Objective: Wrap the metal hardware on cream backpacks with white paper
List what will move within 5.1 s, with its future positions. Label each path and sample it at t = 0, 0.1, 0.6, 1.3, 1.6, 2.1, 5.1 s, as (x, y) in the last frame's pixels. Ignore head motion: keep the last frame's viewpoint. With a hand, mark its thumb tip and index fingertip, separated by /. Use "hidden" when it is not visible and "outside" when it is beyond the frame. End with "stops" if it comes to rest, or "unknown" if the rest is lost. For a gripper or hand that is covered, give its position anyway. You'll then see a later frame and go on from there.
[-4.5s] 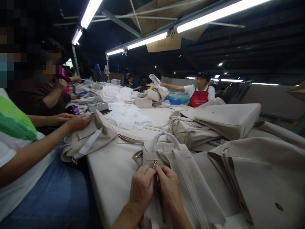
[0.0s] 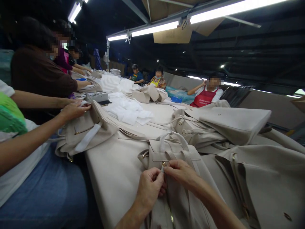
cream backpack: (177, 191) (177, 191) (177, 191) (177, 188) (178, 187) (178, 186) (127, 115)
left hand: (166, 172)/(165, 181) (166, 172)/(164, 181) (163, 174)/(165, 167) (165, 173)/(164, 171) (166, 174)/(163, 171) (165, 174)/(157, 169) (177, 145)/(176, 142)
right hand: (166, 169)/(172, 176) (166, 169)/(172, 176) (165, 169)/(172, 177) (165, 170)/(171, 176) (163, 172)/(171, 180) (165, 169)/(167, 175) outside

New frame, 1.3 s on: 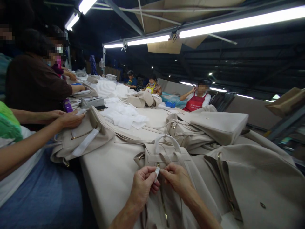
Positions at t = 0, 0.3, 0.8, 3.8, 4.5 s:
cream backpack: (172, 190) (173, 188) (173, 188) (124, 120) (124, 120)
left hand: (159, 172)/(159, 171) (160, 173)/(158, 172) (160, 174)/(153, 170) (171, 147)/(169, 145) (184, 159)/(185, 160)
right hand: (160, 170)/(165, 175) (158, 172)/(165, 179) (159, 169)/(161, 174) outside unknown

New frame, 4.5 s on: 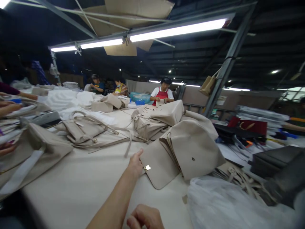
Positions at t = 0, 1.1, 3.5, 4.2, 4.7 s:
cream backpack: (188, 149) (144, 160) (162, 157) (154, 170) (154, 167)
left hand: (144, 149)/(145, 150) (141, 170)/(151, 174) (147, 165)/(155, 175) unknown

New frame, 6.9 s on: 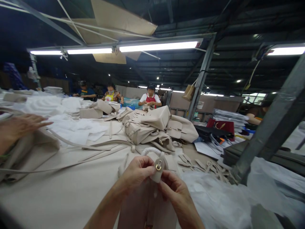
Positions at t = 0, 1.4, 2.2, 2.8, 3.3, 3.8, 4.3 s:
cream backpack: (148, 197) (147, 196) (148, 193) (148, 194) (147, 195) (150, 198) (147, 190)
left hand: (157, 171)/(156, 172) (152, 173)/(149, 174) (150, 177)/(152, 179) (152, 184)/(153, 176) (150, 183)/(155, 191) (146, 179)/(150, 186) (154, 186)/(156, 185)
right hand: (156, 179)/(153, 174) (153, 176)/(154, 171) (157, 177)/(156, 174) (158, 178)/(161, 180) (155, 179)/(158, 181) (153, 186)/(155, 182) (154, 188)/(154, 186)

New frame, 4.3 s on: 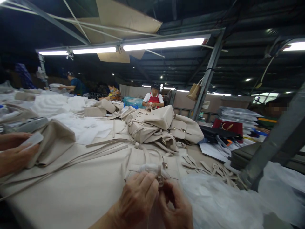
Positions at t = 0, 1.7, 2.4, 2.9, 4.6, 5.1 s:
cream backpack: (150, 191) (151, 202) (149, 205) (148, 206) (141, 217) (143, 216)
left hand: (158, 187)/(160, 187) (149, 183)/(149, 183) (149, 204)/(152, 208) (142, 224)/outside outside outside

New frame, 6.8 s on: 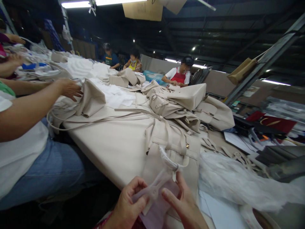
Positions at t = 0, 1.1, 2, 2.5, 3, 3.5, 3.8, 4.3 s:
cream backpack: (169, 169) (172, 166) (173, 163) (173, 158) (173, 163) (173, 166) (173, 165) (172, 163)
white paper sheet: (159, 197) (175, 199) (185, 186) (179, 174) (181, 191) (177, 206) (170, 202) (167, 197)
left hand: (153, 195)/(147, 197) (158, 188)/(163, 187) (179, 175)/(177, 176) (176, 166)/(176, 172) (175, 184)/(171, 180) (172, 186)/(164, 192) (164, 191)/(163, 190) (158, 187)/(160, 184)
right hand: (163, 186)/(168, 167) (187, 192)/(184, 178) (187, 172)/(185, 163) (178, 165)/(177, 156) (182, 164)/(185, 158) (180, 188)/(180, 180) (170, 180)/(165, 180) (163, 180)/(160, 174)

